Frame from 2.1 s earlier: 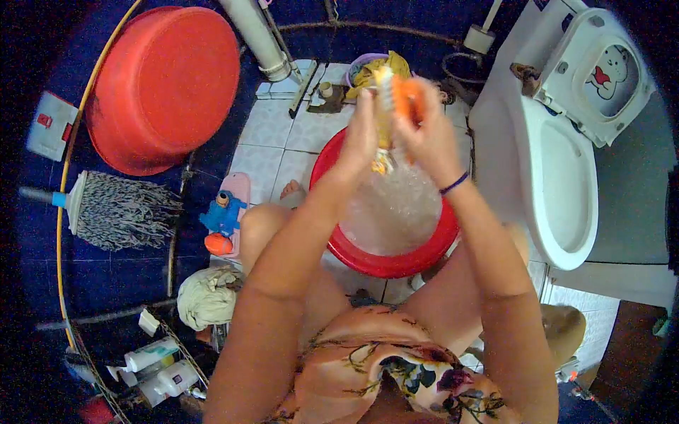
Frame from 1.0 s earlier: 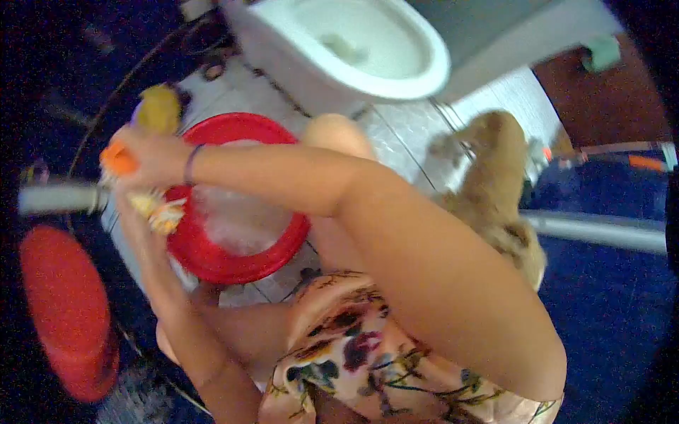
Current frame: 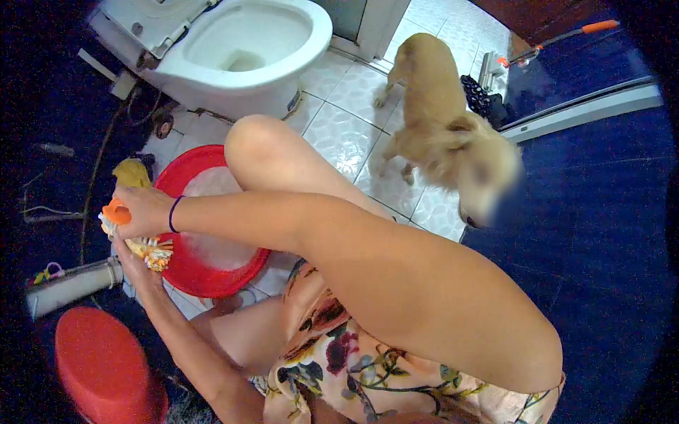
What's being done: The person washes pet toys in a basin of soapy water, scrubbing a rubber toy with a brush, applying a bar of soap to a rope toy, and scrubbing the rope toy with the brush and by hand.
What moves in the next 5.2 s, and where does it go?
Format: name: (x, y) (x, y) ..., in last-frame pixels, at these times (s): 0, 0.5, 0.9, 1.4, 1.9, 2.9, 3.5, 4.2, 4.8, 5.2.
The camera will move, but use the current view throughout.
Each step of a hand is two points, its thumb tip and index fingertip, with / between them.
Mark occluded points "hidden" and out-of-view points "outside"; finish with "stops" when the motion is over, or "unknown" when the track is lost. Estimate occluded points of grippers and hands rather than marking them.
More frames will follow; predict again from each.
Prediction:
yellow and white rope toy: (138, 245) (128, 260) (124, 222) (132, 234) (125, 243) (109, 223) (109, 229) (105, 232) (103, 234) (99, 234)
orange scrub brush: (116, 214) (89, 227) (91, 190) (95, 208) (95, 219) (109, 170) (93, 209) (104, 183) (101, 175) (102, 209)
left hand: (114, 232)/(123, 220) (101, 254)/(107, 240) (101, 214)/(110, 205) (109, 221)/(114, 214) (98, 232)/(109, 220) (91, 226)/(100, 213) (105, 224)/(99, 210) (87, 238)/(93, 225) (96, 241)/(90, 233) (96, 234)/(84, 238)
right hand: (121, 234)/(121, 203) (96, 248)/(93, 216) (95, 207)/(97, 182) (102, 221)/(98, 200) (99, 231)/(98, 214) (97, 172)/(102, 163) (95, 218)/(86, 201) (92, 170)/(98, 183) (93, 169)/(98, 178) (91, 206)/(96, 207)

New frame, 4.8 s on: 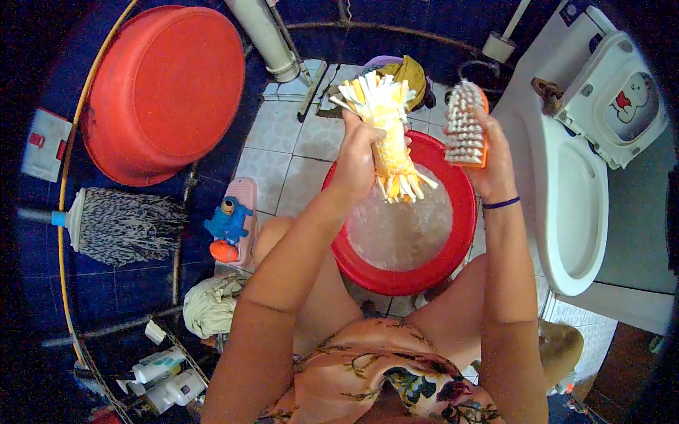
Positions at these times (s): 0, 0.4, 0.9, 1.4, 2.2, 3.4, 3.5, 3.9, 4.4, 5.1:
yellow and white rope toy: (389, 138) (392, 138) (387, 149) (397, 158) (386, 166) (413, 163) (418, 160) (402, 164) (408, 169) (421, 166)
orange scrub brush: (468, 124) (431, 140) (432, 147) (471, 122) (416, 175) (438, 141) (457, 119) (429, 130) (424, 140) (453, 127)
left hand: (380, 130)/(375, 98) (395, 135)/(370, 93) (354, 105)/(391, 110) (374, 106)/(402, 113) (346, 107)/(376, 106) (394, 129)/(414, 132) (411, 138)/(419, 136) (395, 123)/(413, 125) (407, 132)/(419, 129) (411, 133)/(430, 144)
right hand: (479, 112)/(457, 109) (439, 126)/(422, 114) (442, 133)/(421, 122) (461, 118)/(479, 103) (412, 146)/(399, 140) (425, 160)/(444, 119) (440, 131)/(455, 106) (420, 156)/(439, 118) (415, 158)/(433, 126) (444, 130)/(459, 114)

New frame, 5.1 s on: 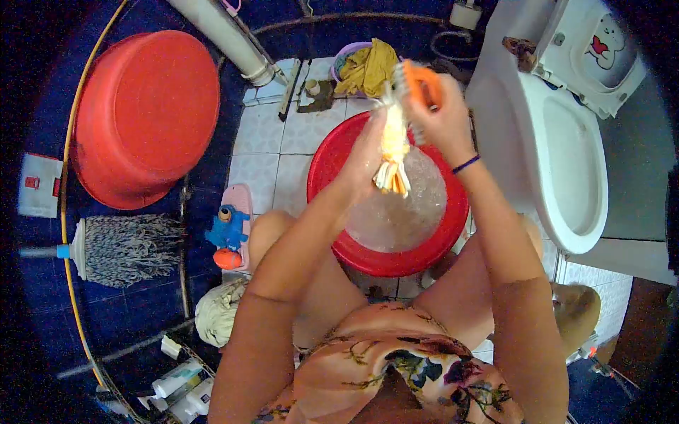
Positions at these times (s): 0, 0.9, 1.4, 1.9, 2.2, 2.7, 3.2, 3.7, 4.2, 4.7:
yellow and white rope toy: (394, 138) (399, 131) (385, 123) (391, 136) (380, 136) (397, 127) (399, 147) (396, 140) (375, 133) (387, 145)
orange scrub brush: (418, 93) (440, 91) (472, 90) (406, 91) (393, 94) (439, 86) (433, 102) (440, 96) (394, 115) (394, 100)
left hand: (376, 107)/(399, 115) (402, 127)/(400, 117) (364, 103)/(400, 106) (373, 107)/(397, 107) (363, 103)/(384, 101) (381, 102)/(409, 115) (402, 141)/(409, 121) (385, 113)/(411, 125) (365, 100)/(391, 101) (373, 106)/(397, 104)
right hand: (408, 98)/(422, 80) (448, 69)/(425, 71) (484, 70)/(455, 69) (398, 110)/(413, 80) (384, 118)/(398, 91) (441, 71)/(429, 68) (444, 79)/(413, 85) (440, 81)/(432, 75) (388, 136)/(397, 98) (385, 122)/(399, 92)

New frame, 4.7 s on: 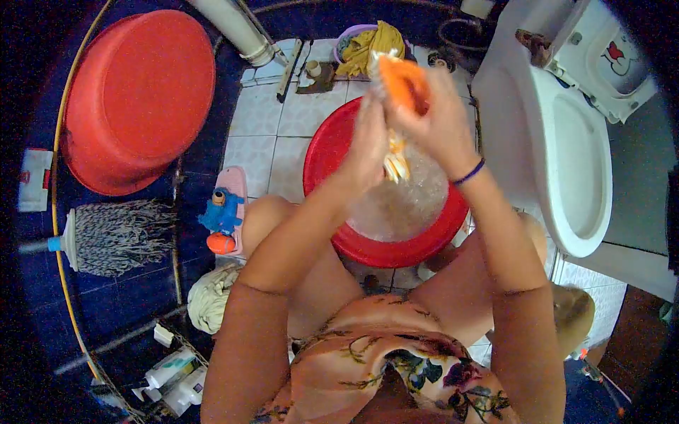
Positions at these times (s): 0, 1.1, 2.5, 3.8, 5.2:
yellow and white rope toy: (390, 132) (403, 129) (382, 125) (348, 101) (401, 129)
orange scrub brush: (401, 85) (430, 73) (391, 85) (372, 112) (454, 79)
left hand: (378, 89)/(403, 88) (387, 95)/(413, 109) (349, 83)/(385, 78) (338, 69)/(376, 66) (418, 168)/(404, 83)
right hand: (390, 107)/(408, 76) (422, 75)/(438, 61) (377, 101)/(391, 73) (373, 124)/(387, 87) (470, 52)/(431, 45)

